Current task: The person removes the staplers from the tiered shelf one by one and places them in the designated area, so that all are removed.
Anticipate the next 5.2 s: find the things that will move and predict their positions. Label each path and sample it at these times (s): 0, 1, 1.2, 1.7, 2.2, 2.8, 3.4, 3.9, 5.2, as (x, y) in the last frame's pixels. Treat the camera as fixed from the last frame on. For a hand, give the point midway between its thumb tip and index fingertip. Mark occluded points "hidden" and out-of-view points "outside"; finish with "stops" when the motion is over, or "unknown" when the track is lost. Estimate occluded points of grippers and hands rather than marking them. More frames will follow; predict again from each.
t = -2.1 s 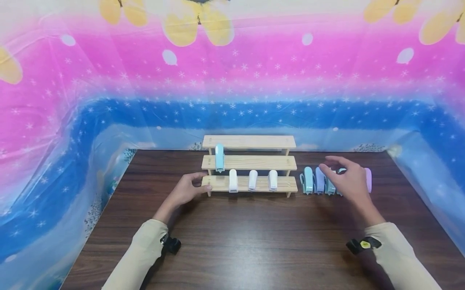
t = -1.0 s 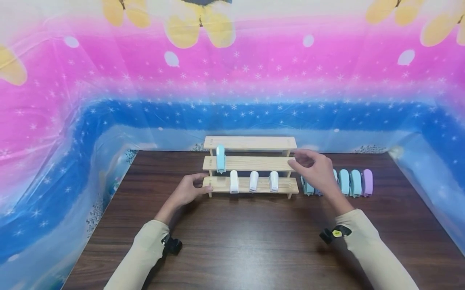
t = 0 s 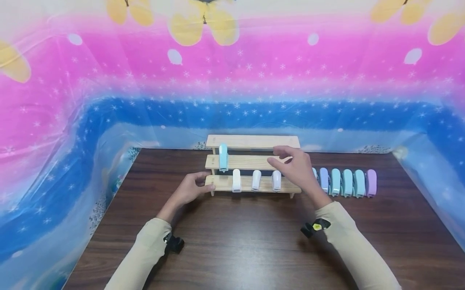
turquoise mini stapler: (223, 156) (223, 156) (223, 156) (223, 156) (223, 156) (223, 157) (222, 157) (226, 160) (256, 155)
right hand: (264, 153) (236, 153) (231, 154) (223, 154) (219, 155) (219, 156) (218, 158) (222, 159) (250, 155)

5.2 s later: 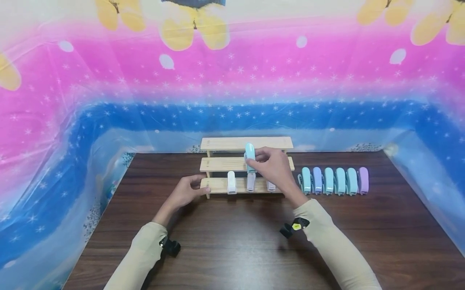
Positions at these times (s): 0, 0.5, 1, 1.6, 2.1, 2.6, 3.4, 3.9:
turquoise mini stapler: (250, 156) (261, 156) (272, 155) (288, 155) (303, 154) (318, 155) (343, 157) (360, 158)
right hand: (244, 156) (254, 156) (265, 155) (281, 154) (294, 154) (310, 154) (334, 155) (350, 156)

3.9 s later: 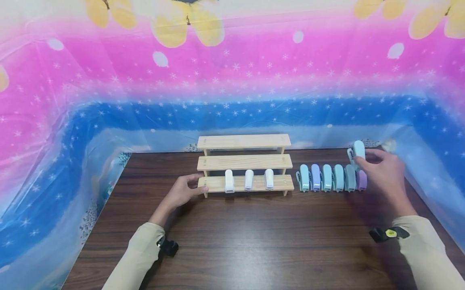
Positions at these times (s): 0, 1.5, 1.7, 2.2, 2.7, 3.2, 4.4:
turquoise mini stapler: (358, 155) (379, 171) (378, 173) (373, 175) stops
right hand: (348, 153) (369, 169) (367, 170) (365, 173) (365, 172) (368, 167) (333, 160)

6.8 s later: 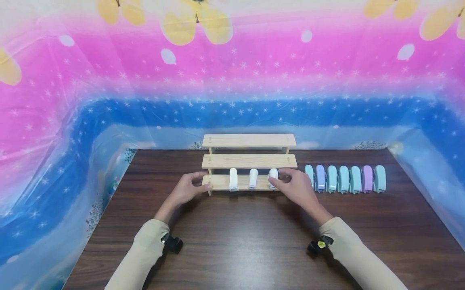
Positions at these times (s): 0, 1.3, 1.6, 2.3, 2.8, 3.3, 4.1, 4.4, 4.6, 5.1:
white mini stapler: (273, 178) (280, 180) (287, 181) (307, 187) (317, 193) (324, 201) (326, 206) stops
right hand: (267, 173) (273, 176) (280, 176) (299, 181) (309, 186) (315, 194) (317, 200) (320, 193) (320, 187) (305, 177)

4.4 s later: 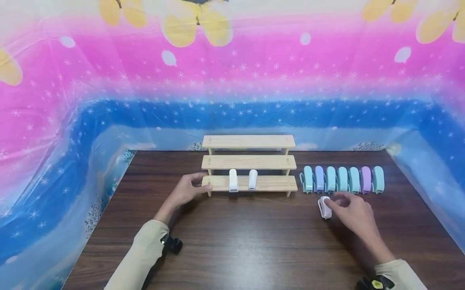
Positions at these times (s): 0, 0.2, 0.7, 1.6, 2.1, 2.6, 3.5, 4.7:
white mini stapler: (253, 179) (253, 179) (253, 179) (253, 179) (253, 179) (253, 179) (253, 180) (274, 180)
right hand: (319, 194) (319, 187) (305, 177) (262, 176) (252, 175) (248, 173) (247, 175) (268, 174)

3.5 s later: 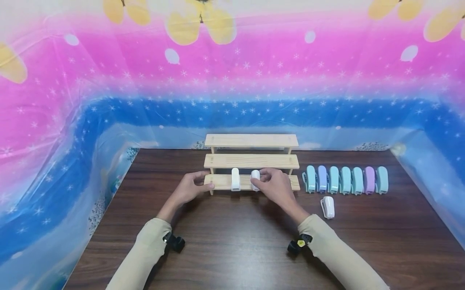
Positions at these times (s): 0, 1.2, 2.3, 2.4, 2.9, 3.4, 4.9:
white mini stapler: (255, 180) (276, 179) (329, 180) (332, 182) (344, 193) (343, 202) (342, 208)
right hand: (250, 174) (271, 173) (321, 173) (324, 174) (336, 185) (335, 194) (330, 184)

